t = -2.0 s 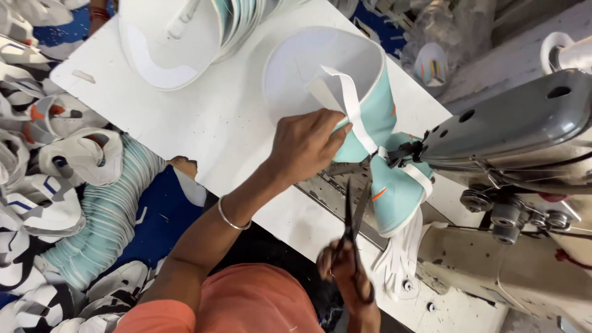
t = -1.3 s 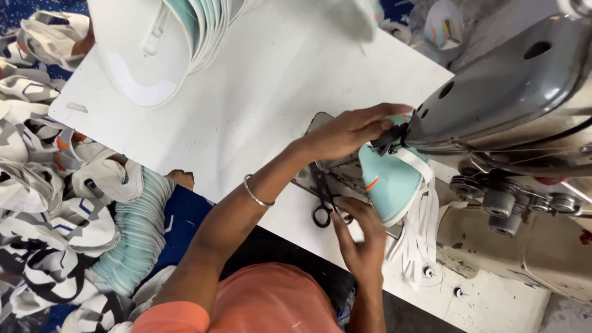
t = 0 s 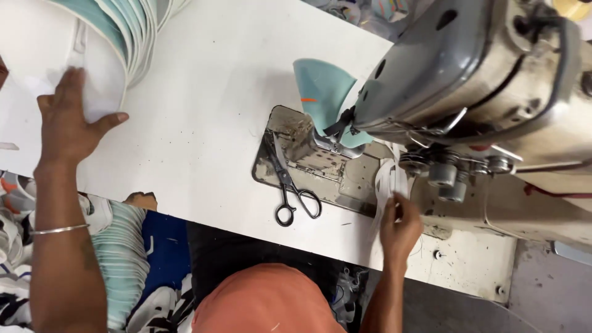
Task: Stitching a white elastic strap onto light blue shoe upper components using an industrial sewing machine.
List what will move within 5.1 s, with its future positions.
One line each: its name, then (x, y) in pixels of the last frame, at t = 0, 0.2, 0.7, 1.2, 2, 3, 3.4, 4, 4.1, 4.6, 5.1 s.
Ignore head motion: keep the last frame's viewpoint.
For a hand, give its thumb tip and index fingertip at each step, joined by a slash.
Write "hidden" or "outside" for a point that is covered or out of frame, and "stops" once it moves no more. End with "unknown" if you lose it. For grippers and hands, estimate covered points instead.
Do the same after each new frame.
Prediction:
light blue shoe upper: (69, 65) (72, 52) (209, 185) (247, 212) (308, 242) (311, 238) (319, 216) (319, 186) (319, 186) (321, 185) (327, 178)
white elastic strap: hidden (389, 200) (399, 175) (367, 224) (305, 246) (309, 244) (316, 218) (321, 186) (322, 185) (324, 185) (331, 160)
left hand: (123, 114)/(61, 70) (143, 126)/(105, 73) (189, 147)/(155, 132) (250, 180)/(244, 167) (312, 233)/(312, 194) (311, 220)/(312, 199) (321, 192)/(321, 180) (326, 157)/(323, 142) (327, 155)/(321, 139) (303, 197)/(318, 169) (335, 190)/(339, 179)
right hand: (391, 201)/(394, 193) (392, 179)/(401, 176) (401, 176)/(401, 179) (371, 231)/(369, 226) (336, 226)/(341, 210) (322, 216)/(326, 216) (331, 190)/(342, 187) (332, 155)/(351, 154) (334, 155)/(351, 150) (335, 215)/(350, 161) (345, 212)/(349, 160)

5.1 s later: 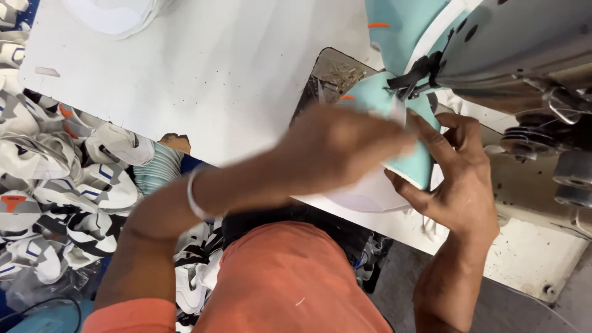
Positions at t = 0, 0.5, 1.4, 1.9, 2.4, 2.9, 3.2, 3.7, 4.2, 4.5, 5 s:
light blue shoe upper: (387, 139) (384, 152) (380, 140) (376, 138) (383, 140) (382, 134) (379, 128) (369, 140) (370, 134) stops
white elastic strap: (399, 116) (386, 161) (380, 144) (380, 137) (387, 128) (394, 124) (386, 128) (385, 134) (386, 132) stops
left hand: (397, 157)/(405, 143) (385, 128)/(407, 119) (392, 201)/(376, 162) (391, 212)/(369, 170) (397, 186)/(380, 153) (381, 178)/(380, 150) (377, 183)/(367, 160) (402, 82)/(427, 31) (395, 86)/(420, 74) (396, 84)/(423, 70) (398, 86)/(425, 75)
right hand: (398, 181)/(417, 117) (401, 176)/(420, 117) (393, 182)/(413, 118) (394, 187)/(412, 122) (396, 173)/(420, 108) (406, 193)/(430, 165) (398, 141)/(415, 125) (388, 139)/(408, 136) stops

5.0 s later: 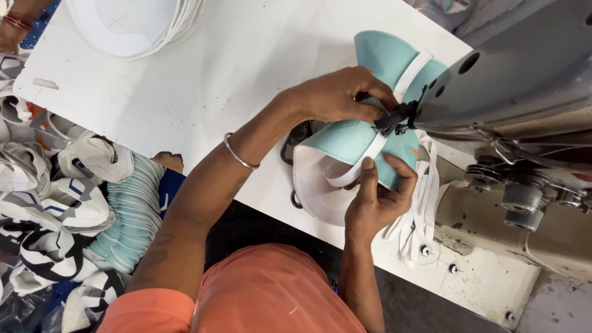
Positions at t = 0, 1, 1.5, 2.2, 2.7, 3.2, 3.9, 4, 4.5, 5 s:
black-handled scissors: (291, 153) (291, 153) (291, 153) (341, 197) (337, 195) (312, 191) (326, 195) stops
light blue shoe upper: (400, 67) (400, 67) (400, 67) (316, 71) (312, 66) (325, 34) outside outside hidden hidden
light blue shoe upper: (354, 159) (387, 166) (397, 157) (400, 159) (400, 159) (400, 159) (400, 159) (399, 159) (392, 160) (402, 128)
white elastic strap: (369, 155) (410, 156) (420, 144) (422, 147) (422, 147) (422, 147) (422, 147) (425, 148) (421, 151) (403, 152)
left hand: (376, 121)/(396, 114) (372, 139)/(379, 120) (371, 136)/(373, 117) (329, 104)/(320, 96) (325, 98)/(322, 87) (314, 61)/(307, 45) (366, 101)/(372, 66) (382, 109)/(401, 74) (377, 120)/(408, 102) (375, 145)/(393, 117)
right hand: (370, 161)/(385, 161) (411, 150)/(418, 141) (364, 216)/(371, 214) (351, 227)/(328, 189) (346, 227)/(327, 178) (303, 211)/(309, 185) (368, 222)/(381, 214) (388, 218)/(413, 214) (376, 195)/(396, 178) (406, 184)/(424, 166)

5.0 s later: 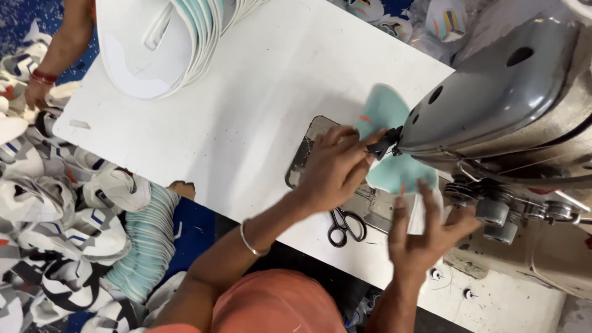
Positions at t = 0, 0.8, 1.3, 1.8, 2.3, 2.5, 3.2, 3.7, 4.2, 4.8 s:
light blue shoe upper: (393, 143) (368, 131) (386, 104) stops
light blue shoe upper: (146, 46) (146, 46) (146, 46) (149, 43) (133, 30) (163, 105) (248, 209) (273, 253) (319, 260) (352, 262)
white elastic strap: (395, 165) (365, 167) (403, 106) stops
white elastic strap: hidden hidden hidden hidden (433, 187) (428, 195) (428, 217) (338, 275) (342, 248) (344, 267)
left hand: (371, 160)/(385, 134) (355, 171)/(364, 148) (290, 130)/(284, 101) (189, 102)/(171, 50) (193, 91)/(164, 34) (235, 145)/(204, 104) (246, 161)/(215, 131) (309, 208)/(313, 190) (340, 239)/(347, 208) (353, 245)/(355, 222)
right hand: (403, 197)/(419, 179) (389, 194)/(382, 171) (382, 218)/(405, 203) (418, 197)/(425, 198) (428, 190)/(437, 196) (426, 196)/(435, 203) (440, 212)/(440, 219) (354, 263)/(356, 258) (371, 237)/(382, 229) (362, 242)/(364, 238)

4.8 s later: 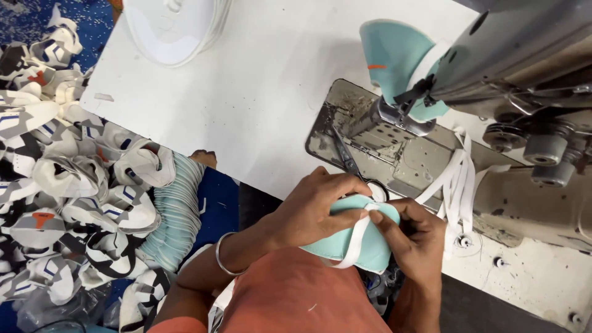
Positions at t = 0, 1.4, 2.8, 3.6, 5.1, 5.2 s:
light blue shoe upper: (356, 233) (385, 125) (386, 138) (372, 163) (391, 174) (422, 173)
white elastic strap: (356, 240) (388, 158) (398, 146) (406, 171) (413, 149) (435, 145)
left hand: (365, 218)/(368, 194) (399, 123)/(393, 105) (388, 188)/(391, 173) (392, 167)/(396, 156) (399, 113)/(417, 89) (398, 120)/(405, 95)
right hand: (376, 215)/(379, 212) (409, 133)/(426, 153) (420, 197)/(421, 135) (420, 164)/(429, 116) (421, 153)/(438, 147) (444, 144)/(459, 133)

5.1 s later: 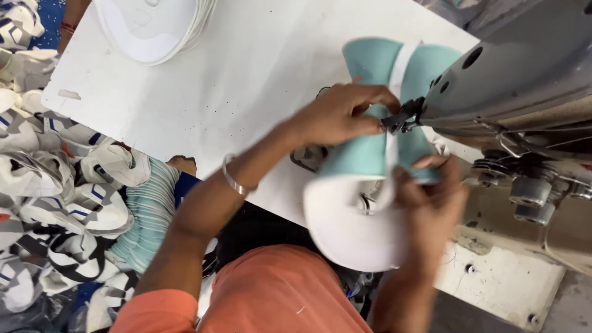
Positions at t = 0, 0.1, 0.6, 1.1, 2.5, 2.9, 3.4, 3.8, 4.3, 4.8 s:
light blue shoe upper: (370, 190) (399, 190) (412, 173) (413, 181) (409, 175) (394, 117) (375, 103) (387, 98) stops
light blue shoe upper: (146, 28) (146, 28) (146, 28) (146, 28) (146, 28) (146, 28) (146, 28) (134, 6) (213, 150) (252, 189)
white elastic strap: (390, 166) (411, 164) (426, 146) (440, 150) (430, 147) (380, 145) (369, 143) (404, 90) stops
left hand: (379, 130)/(396, 108) (377, 137)/(385, 114) (374, 139)/(380, 120) (368, 117)/(371, 104) (380, 110)/(403, 95) (377, 149)/(385, 121) (364, 144)/(377, 109) (179, 49)/outside (259, 167)/(232, 131) (239, 148)/(227, 127)
right hand: (397, 169)/(413, 164) (418, 161)/(433, 152) (454, 145)/(472, 135) (343, 224)/(353, 211) (339, 206)/(348, 189) (386, 174)/(399, 152) (392, 168)/(403, 138) (417, 220)/(422, 214) (426, 193)/(430, 196) (416, 212)/(414, 213)

